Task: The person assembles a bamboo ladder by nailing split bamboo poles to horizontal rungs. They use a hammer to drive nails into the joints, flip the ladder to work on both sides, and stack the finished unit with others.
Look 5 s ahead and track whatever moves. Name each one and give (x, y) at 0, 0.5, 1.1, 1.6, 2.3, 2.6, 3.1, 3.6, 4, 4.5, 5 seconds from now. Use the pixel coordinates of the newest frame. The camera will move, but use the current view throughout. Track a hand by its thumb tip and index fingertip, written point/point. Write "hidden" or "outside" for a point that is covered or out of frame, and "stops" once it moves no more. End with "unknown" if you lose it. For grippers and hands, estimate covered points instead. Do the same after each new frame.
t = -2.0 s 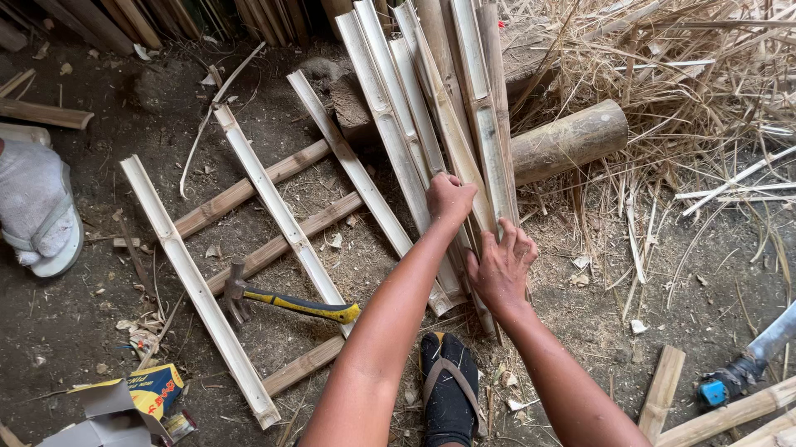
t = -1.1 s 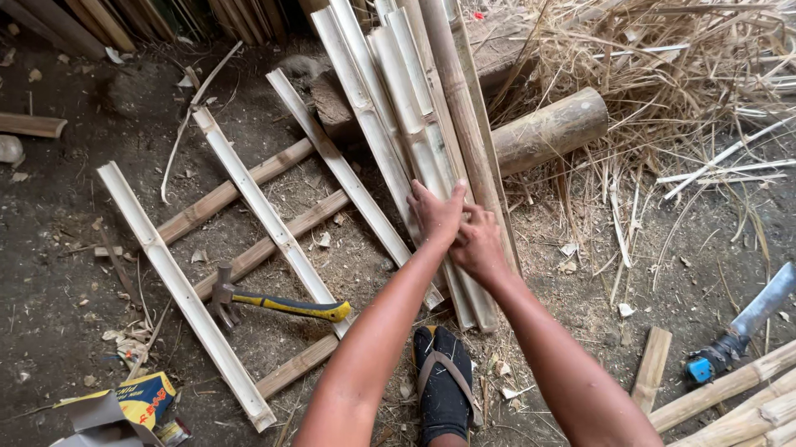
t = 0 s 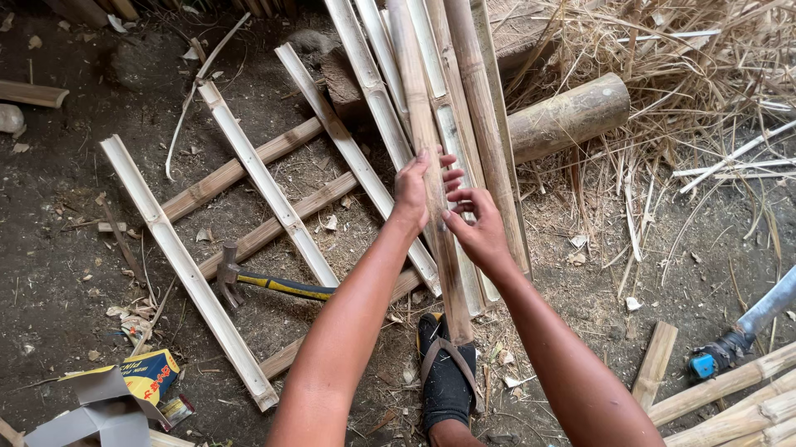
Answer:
claw hammer with yellow and black handle: (276, 284) (276, 284) (321, 276) (319, 258) (378, 214) (379, 216) (339, 232) stops
pale greenish split bamboo slat: (430, 168) (399, 159) (285, 212) (258, 220) (265, 227) (261, 219) (179, 265) (179, 265) (179, 265) (179, 265) (247, 224)
left hand: (422, 149)/(442, 146) (412, 155)/(416, 157) (294, 216)/(292, 207) (274, 229)/(268, 222) (279, 233)/(275, 229) (274, 243)/(269, 232) (104, 328)/(96, 319) (154, 344)/(150, 336) (153, 343)/(150, 335) (208, 302)/(207, 293) (311, 259)/(286, 229)
right hand: (442, 213)/(451, 203) (424, 234)/(424, 227) (349, 281)/(349, 272) (353, 269)/(353, 260) (394, 235)/(403, 239) (390, 237)/(402, 219) (200, 357)/(188, 352) (220, 335)/(221, 332) (192, 360)/(190, 348) (286, 308)/(290, 303) (337, 317)/(330, 311)

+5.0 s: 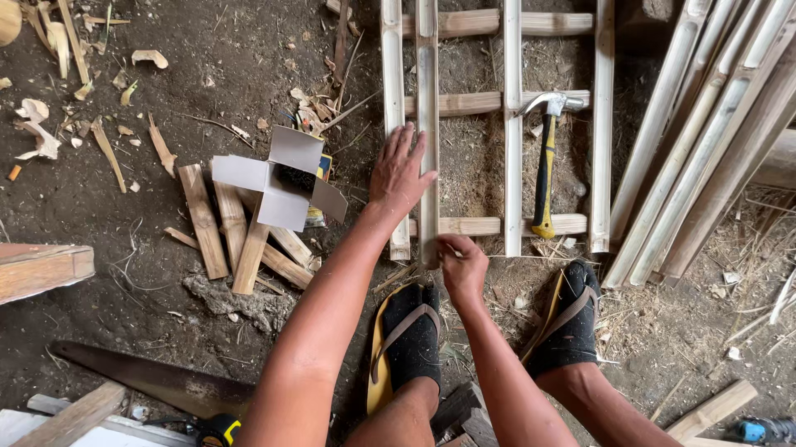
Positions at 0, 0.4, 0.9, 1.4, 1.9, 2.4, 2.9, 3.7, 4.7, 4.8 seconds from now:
pale greenish split bamboo slat: (428, 112) (428, 109) (413, 109) (413, 101) (406, 104) (399, 105) (396, 100) stops
left hand: (433, 173)/(420, 130) (422, 169)/(418, 127) (430, 179)/(409, 132) (427, 185)/(413, 128) (420, 198)/(409, 128) (415, 198)/(402, 131) (412, 194)/(399, 125) stops
right hand: (441, 245)/(436, 237) (426, 254)/(419, 253) (430, 246)/(422, 244) (427, 242)/(419, 239) (419, 243)/(416, 241) (433, 247)/(437, 235) (423, 247)/(423, 248) (411, 236)/(410, 240) (413, 235)/(410, 238) (425, 235)/(423, 235)

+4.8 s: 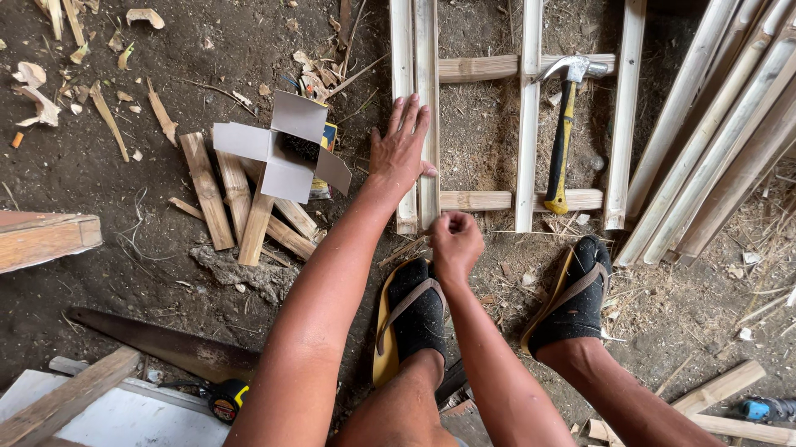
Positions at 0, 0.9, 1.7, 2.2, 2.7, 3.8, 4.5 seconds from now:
claw hammer with yellow and black handle: (562, 129) (562, 129) (562, 129) (588, 169) (688, 174) outside (613, 227)
pale greenish split bamboo slat: (427, 75) (433, 95) (521, 102) (521, 102) (525, 98) (531, 88) (531, 88)
finished small bamboo ladder: (576, 66) (576, 66) (576, 66) (661, 103) (782, 92) outside outside
left hand: (433, 177)/(425, 105) (419, 166)/(417, 172) (476, 169)/(476, 170) (493, 190)/(486, 190) (501, 196)/(493, 195) (677, 221)/(667, 219) (479, 175)/(479, 171)
right hand: (444, 219)/(442, 219) (442, 213)/(444, 214) (513, 207)/(530, 202) (501, 184)/(518, 180) (529, 188)/(552, 191) (709, 233)/(732, 240) (496, 241)/(511, 249)

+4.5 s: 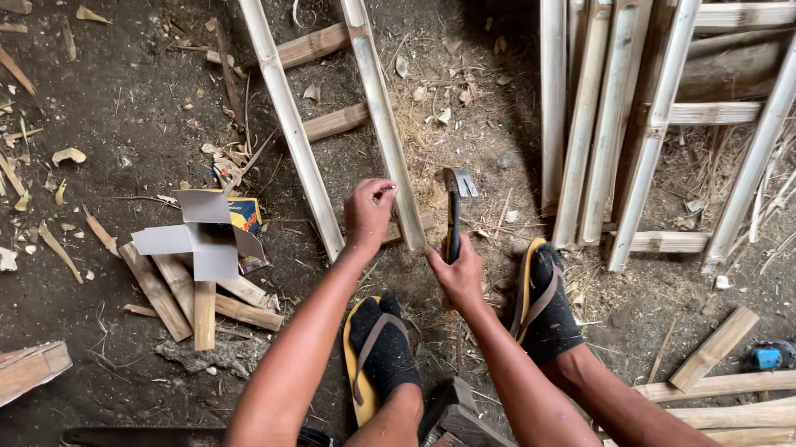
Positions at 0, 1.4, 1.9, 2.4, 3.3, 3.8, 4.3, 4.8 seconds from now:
claw hammer with yellow and black handle: (453, 230) (443, 262) (446, 274) (450, 235) (430, 210) (428, 211) (427, 214) (435, 217)
pale greenish split bamboo slat: (378, 106) (356, 116) (359, 116) (360, 117) (377, 110) (361, 120) stops
left hand: (392, 192)/(391, 188) (407, 217)/(408, 224) (409, 218)/(409, 225) (411, 249)/(398, 187) (413, 253)/(386, 184) (390, 193)/(370, 178) (385, 193)/(368, 177) (416, 253)/(394, 186)
right hand: (427, 249)/(444, 250) (447, 282)/(449, 293) (446, 295)/(450, 299) (431, 256)/(439, 262) (412, 234)/(416, 225) (412, 240)/(415, 231) (413, 240)/(416, 231) (423, 241)/(428, 227)

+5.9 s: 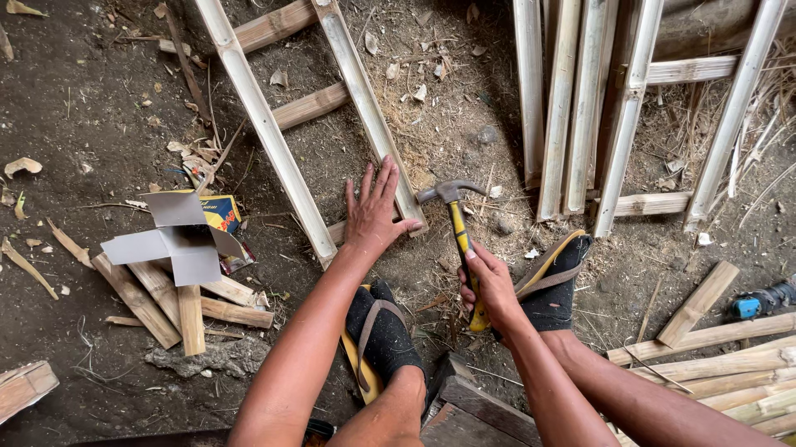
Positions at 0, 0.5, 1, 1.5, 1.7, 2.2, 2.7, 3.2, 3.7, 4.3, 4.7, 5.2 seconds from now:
claw hammer with yellow and black handle: (464, 246) (459, 243) (453, 241) (447, 292) (437, 247) (440, 264) (395, 251) (437, 122) stops
pale greenish split bamboo slat: (363, 94) (365, 92) (367, 92) (371, 95) (370, 90) (372, 87) (361, 92) (361, 92) (356, 93) (300, 139) (406, 100) (430, 93)
bamboo ladder frame with three rungs: (310, 106) (310, 106) (310, 106) (310, 106) (310, 106) (310, 106) (310, 106) (310, 106) (290, 123) (260, 147) (324, 107) (347, 118)
left hand: (423, 230)/(394, 162) (424, 235)/(396, 166) (423, 232)/(396, 165) (424, 232)/(399, 165) (425, 231)/(399, 163) (425, 228)/(400, 162) (366, 205)/(355, 179) (303, 195)/(258, 180) (301, 182)/(264, 169) (297, 115)/(297, 123) (252, 123)/(277, 118) (259, 128)/(306, 129)
right hand: (469, 253)/(460, 239) (470, 253)/(460, 241) (467, 264)/(464, 250) (456, 280)/(458, 274) (454, 258)/(457, 264) (452, 270)/(457, 272) (427, 263)/(433, 274) (399, 190)/(404, 176) (394, 210)/(399, 192) (346, 265)/(349, 233) (414, 116)/(406, 122) (447, 102)/(427, 126)

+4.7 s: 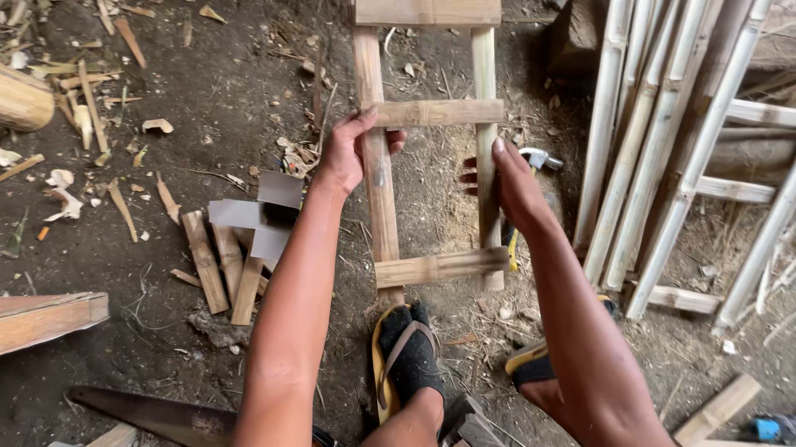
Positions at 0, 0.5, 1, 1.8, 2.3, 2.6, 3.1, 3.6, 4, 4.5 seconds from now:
pale greenish split bamboo slat: (486, 130) (510, 131) (511, 134) (512, 124) (510, 123) (509, 120) (512, 125) (509, 120) (502, 118) (496, 110)
bamboo ladder frame with three rungs: (433, 113) (450, 128) (452, 135) (454, 118) (451, 119) (450, 116) (453, 121) (450, 118) (443, 121) (441, 116)
left hand: (372, 106)/(390, 110) (379, 113)/(410, 126) (377, 116)/(396, 125) (385, 115)/(380, 98) (380, 119)/(377, 103) (380, 116)/(377, 101) (381, 125)/(379, 109) (376, 123)/(373, 106) (374, 127)/(380, 109) (381, 124)/(379, 103)
right hand: (500, 144)/(484, 148) (534, 142)/(505, 157) (532, 145)/(503, 163) (524, 141)/(500, 151) (526, 137)/(499, 152) (527, 136)/(500, 151) (530, 139)/(502, 155) (528, 135)/(499, 155) (527, 136)/(497, 152) (509, 128)/(527, 121)

